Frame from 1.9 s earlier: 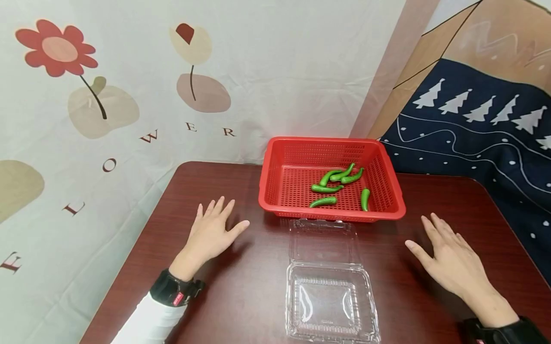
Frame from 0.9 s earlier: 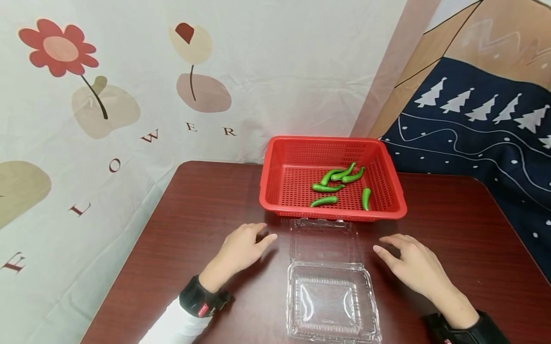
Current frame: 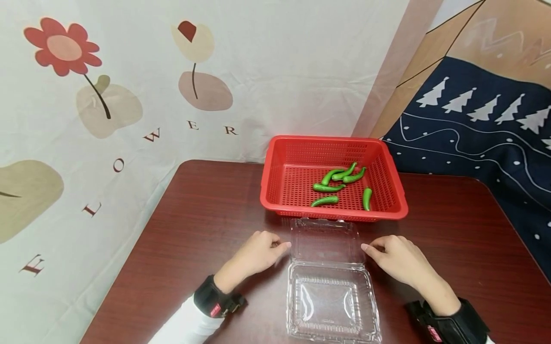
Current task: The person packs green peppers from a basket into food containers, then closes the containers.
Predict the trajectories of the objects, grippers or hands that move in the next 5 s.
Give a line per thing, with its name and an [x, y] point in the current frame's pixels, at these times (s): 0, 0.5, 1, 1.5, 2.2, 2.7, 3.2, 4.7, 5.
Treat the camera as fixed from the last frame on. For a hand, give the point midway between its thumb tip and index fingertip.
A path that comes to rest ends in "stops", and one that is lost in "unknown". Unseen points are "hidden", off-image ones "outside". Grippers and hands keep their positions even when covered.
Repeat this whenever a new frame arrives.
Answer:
right hand: [368, 253] [368, 254] [366, 255] [362, 257] [364, 261] [365, 262] [366, 263] [366, 266] [363, 262]

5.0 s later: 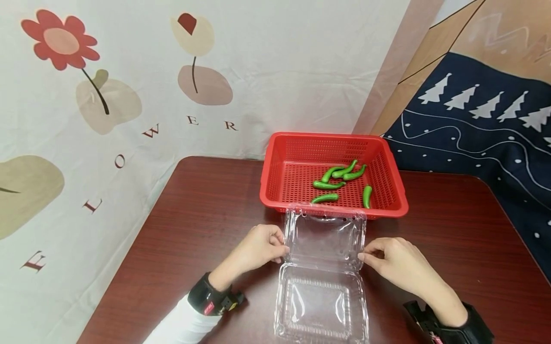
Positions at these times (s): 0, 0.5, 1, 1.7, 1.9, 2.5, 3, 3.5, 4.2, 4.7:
clear plastic clamshell container: [323, 277] [320, 269] [318, 268] [301, 259] [298, 258] stops
green pepper: [367, 196] [367, 196] [367, 196] [367, 196] [367, 196] [367, 196] [367, 196] [362, 198] [358, 192] [357, 180]
left hand: [287, 252] [286, 249] [283, 248] [264, 248] [260, 247] stops
right hand: [363, 260] [361, 253] [357, 251] [373, 218] [376, 199] [365, 179] [361, 190] [364, 194] [361, 194] [360, 181]

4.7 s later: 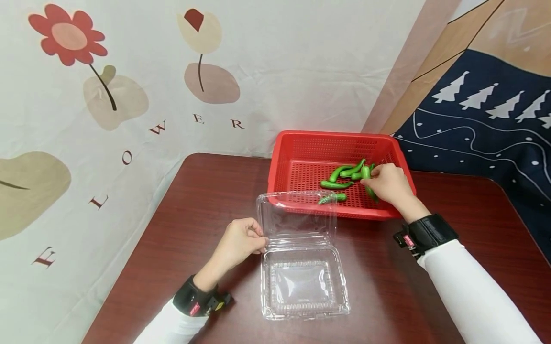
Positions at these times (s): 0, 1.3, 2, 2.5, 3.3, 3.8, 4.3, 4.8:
green pepper: [368, 182] [359, 177] [334, 209] [307, 247] [294, 268] [293, 267] [293, 267] [299, 266]
right hand: [369, 182] [362, 180] [335, 215] [307, 254] [300, 275] [301, 274] [300, 272] [300, 265]

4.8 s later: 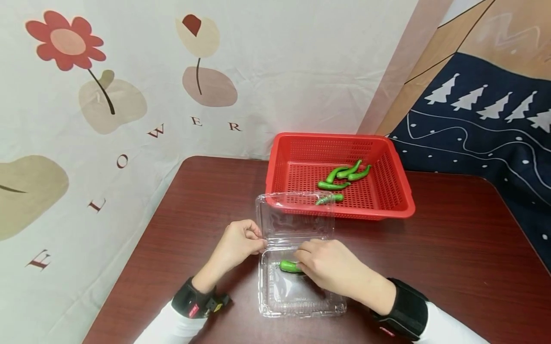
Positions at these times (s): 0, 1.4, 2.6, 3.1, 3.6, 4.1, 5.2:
pair of green peppers: [354, 173] [354, 173] [354, 173] [345, 171] [344, 173] [345, 167] [343, 137]
right hand: [298, 264] [345, 137] [353, 171] [355, 176] [354, 180] [355, 175] [347, 145]

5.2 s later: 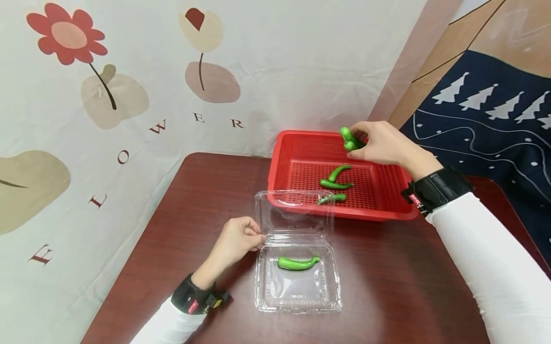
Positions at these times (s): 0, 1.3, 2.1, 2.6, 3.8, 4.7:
pair of green peppers: [351, 140] [329, 201] [296, 249] [292, 270] [292, 277] [292, 277]
right hand: [351, 145] [328, 209] [297, 253] [293, 275] [297, 281] [297, 284]

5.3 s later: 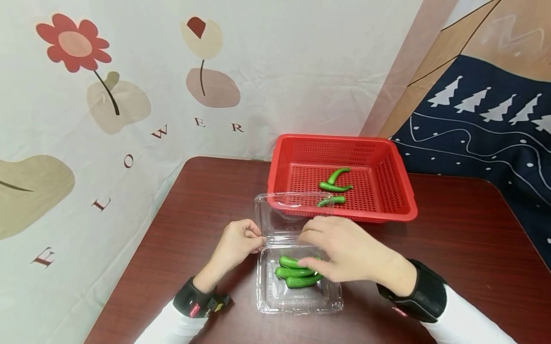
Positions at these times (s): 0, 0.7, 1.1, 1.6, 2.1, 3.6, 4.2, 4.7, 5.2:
green pepper: [336, 188] [336, 188] [336, 188] [336, 188] [329, 187] [335, 144] [334, 162] [325, 198] [310, 237]
right hand: [300, 257] [326, 175] [326, 147] [325, 166] [330, 190] [338, 150] [339, 170] [327, 205] [312, 245]

